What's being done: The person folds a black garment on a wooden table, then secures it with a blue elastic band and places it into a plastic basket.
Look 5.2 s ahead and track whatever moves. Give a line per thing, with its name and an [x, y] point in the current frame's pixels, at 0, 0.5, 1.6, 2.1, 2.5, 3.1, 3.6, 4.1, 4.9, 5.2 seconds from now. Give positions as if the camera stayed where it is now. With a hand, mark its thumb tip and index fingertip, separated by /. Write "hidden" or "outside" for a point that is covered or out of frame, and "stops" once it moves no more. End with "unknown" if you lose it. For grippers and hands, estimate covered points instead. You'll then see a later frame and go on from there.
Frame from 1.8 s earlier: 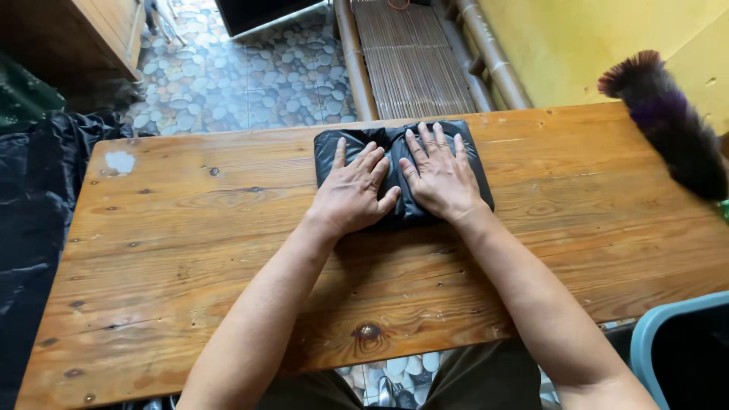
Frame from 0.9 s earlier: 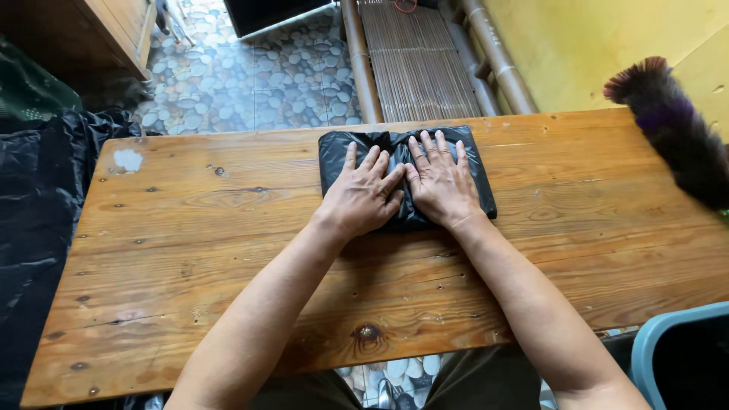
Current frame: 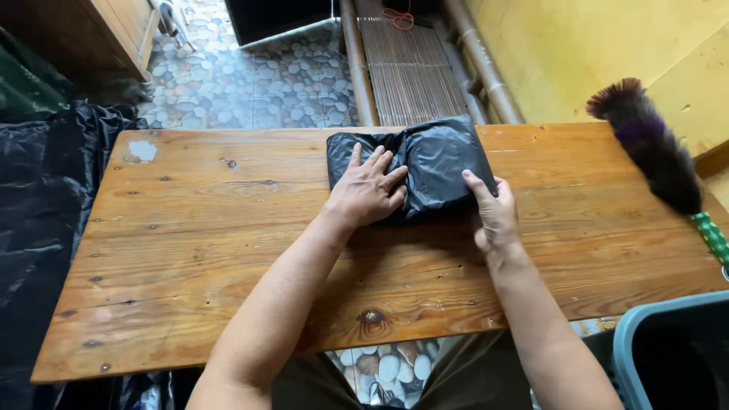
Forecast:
folded black garment: [410, 171] [393, 157] [360, 166] [359, 172] [362, 175] [369, 148] [382, 150] [388, 164] [421, 158] [431, 171]
left hand: [407, 192]/[405, 170] [403, 193]/[390, 163] [346, 148]/[318, 106] [361, 155]/[345, 132] [358, 158]/[344, 134] [356, 140]/[319, 130] [380, 174]/[342, 146] [396, 188]/[364, 152] [391, 193]/[368, 140] [395, 180]/[380, 155]
right hand: [464, 170]/[478, 173] [399, 192]/[425, 170] [370, 231]/[353, 178] [363, 239]/[356, 181] [385, 175]/[388, 147] [376, 159]/[397, 136] [421, 141]/[431, 84] [386, 129]/[397, 119] [459, 91]/[474, 134] [487, 117]/[480, 156]

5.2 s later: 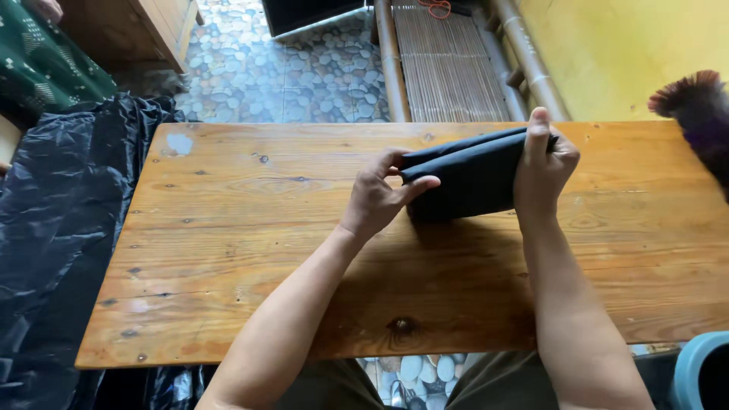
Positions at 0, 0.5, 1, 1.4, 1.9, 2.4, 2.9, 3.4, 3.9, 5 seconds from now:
folded black garment: [472, 174] [444, 186] [434, 186] [435, 199] [454, 174] [477, 164] [472, 172] [456, 192] [433, 209] [432, 204]
left hand: [432, 183]/[416, 156] [403, 150]/[398, 149] [397, 150]/[390, 163] [397, 146]/[397, 169] [434, 171]/[398, 136] [441, 181]/[429, 161] [436, 184]/[417, 161] [432, 169]/[409, 184] [413, 168]/[399, 154] [390, 149]/[392, 174]
right hand: [539, 116]/[528, 159] [507, 134]/[489, 172] [498, 131]/[534, 99] [414, 170]/[429, 154] [479, 130]/[479, 138] [530, 121]/[514, 137] [510, 125]/[505, 144] [451, 141]/[461, 156] [418, 153]/[421, 167] [399, 154]/[406, 157]

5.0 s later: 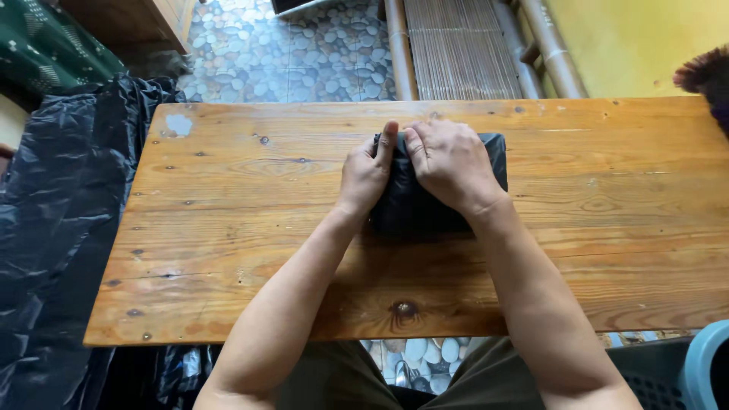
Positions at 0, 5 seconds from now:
left hand: [393, 127]/[396, 154] outside

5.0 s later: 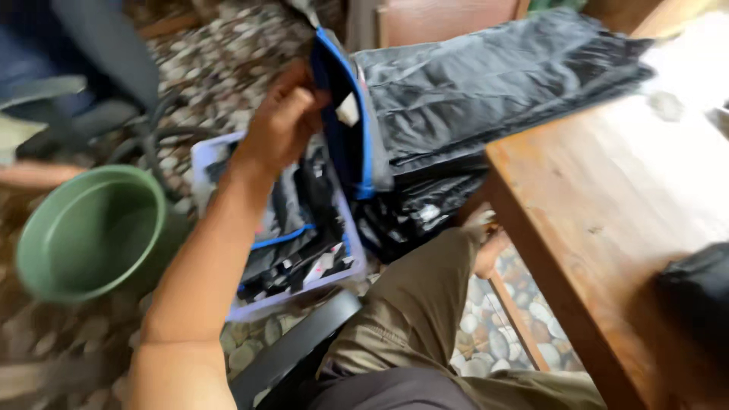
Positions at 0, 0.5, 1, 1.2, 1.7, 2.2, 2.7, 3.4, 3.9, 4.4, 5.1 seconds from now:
black pouch with blue zipper: [347, 114] outside outside outside outside outside outside outside outside outside outside
left hand: [324, 98]/[321, 91] [708, 138]/[697, 136] outside outside [727, 365]/outside [723, 339]/outside outside outside outside outside outside

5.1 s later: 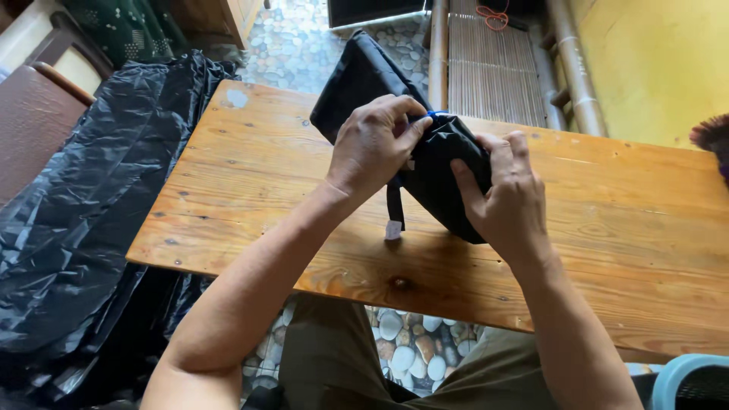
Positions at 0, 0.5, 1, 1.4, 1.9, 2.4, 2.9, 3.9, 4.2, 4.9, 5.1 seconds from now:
folded black garment: [450, 177] [445, 185] [446, 185] [452, 192] [453, 193] [453, 186] [461, 189] [459, 200] [457, 201] [458, 191] [464, 195]
black pouch with blue zipper: [367, 102] [361, 95] [369, 104] [368, 117] [357, 118] [358, 116] [360, 121] [353, 140] [354, 130] [422, 76] [446, 80]
left hand: [425, 123]/[425, 118] [415, 120]/[417, 113] [410, 131]/[416, 124] [404, 142]/[409, 140] [395, 150]/[402, 147] [392, 154]/[399, 138] [425, 141]/[429, 133] [406, 171]/[409, 149] [414, 176]/[418, 152] [419, 141]/[407, 134] [438, 148]/[417, 146]
right hand: [456, 166]/[479, 139] [432, 172]/[440, 141] [426, 178]/[427, 146] [414, 178]/[415, 149] [411, 173]/[411, 131] [411, 165]/[410, 135] [427, 156]/[429, 135] [419, 178]/[424, 151] [417, 179]/[419, 134] [479, 149]/[487, 130] [492, 152]/[497, 141]

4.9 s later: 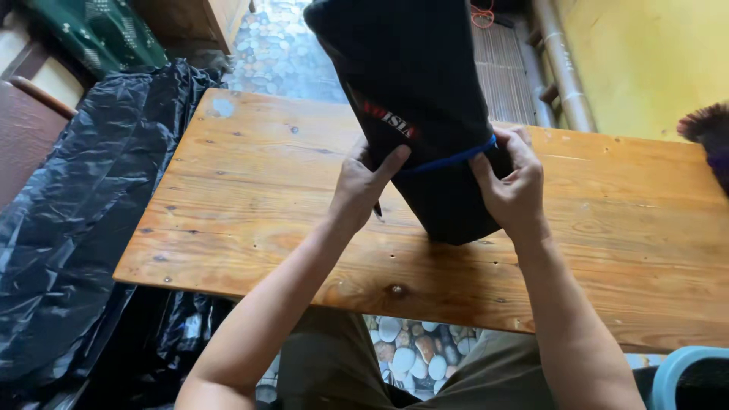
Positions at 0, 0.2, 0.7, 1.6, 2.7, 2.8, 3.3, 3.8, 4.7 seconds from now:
folded black garment: [451, 196] [457, 200] [463, 198] [461, 201] [446, 210] [444, 214] [446, 212] [473, 218] [488, 211]
black pouch with blue zipper: [410, 80] [434, 83] [470, 82] [451, 92] [441, 104] [441, 105] [405, 107] [368, 150] [454, 104]
left hand: [409, 147]/[397, 139] [430, 153]/[407, 151] [410, 168]/[408, 139] [412, 165]/[411, 150] [438, 177]/[420, 151] [434, 177]/[416, 157] [414, 185]/[403, 176] [447, 215]/[432, 169] [432, 188]/[376, 118]
right hand: [470, 152]/[478, 132] [483, 154]/[489, 143] [503, 148]/[496, 152] [495, 149]/[483, 148] [484, 167]/[488, 147] [478, 177]/[482, 152] [446, 194]/[460, 182] [464, 218]/[474, 192] [494, 193]/[518, 193]

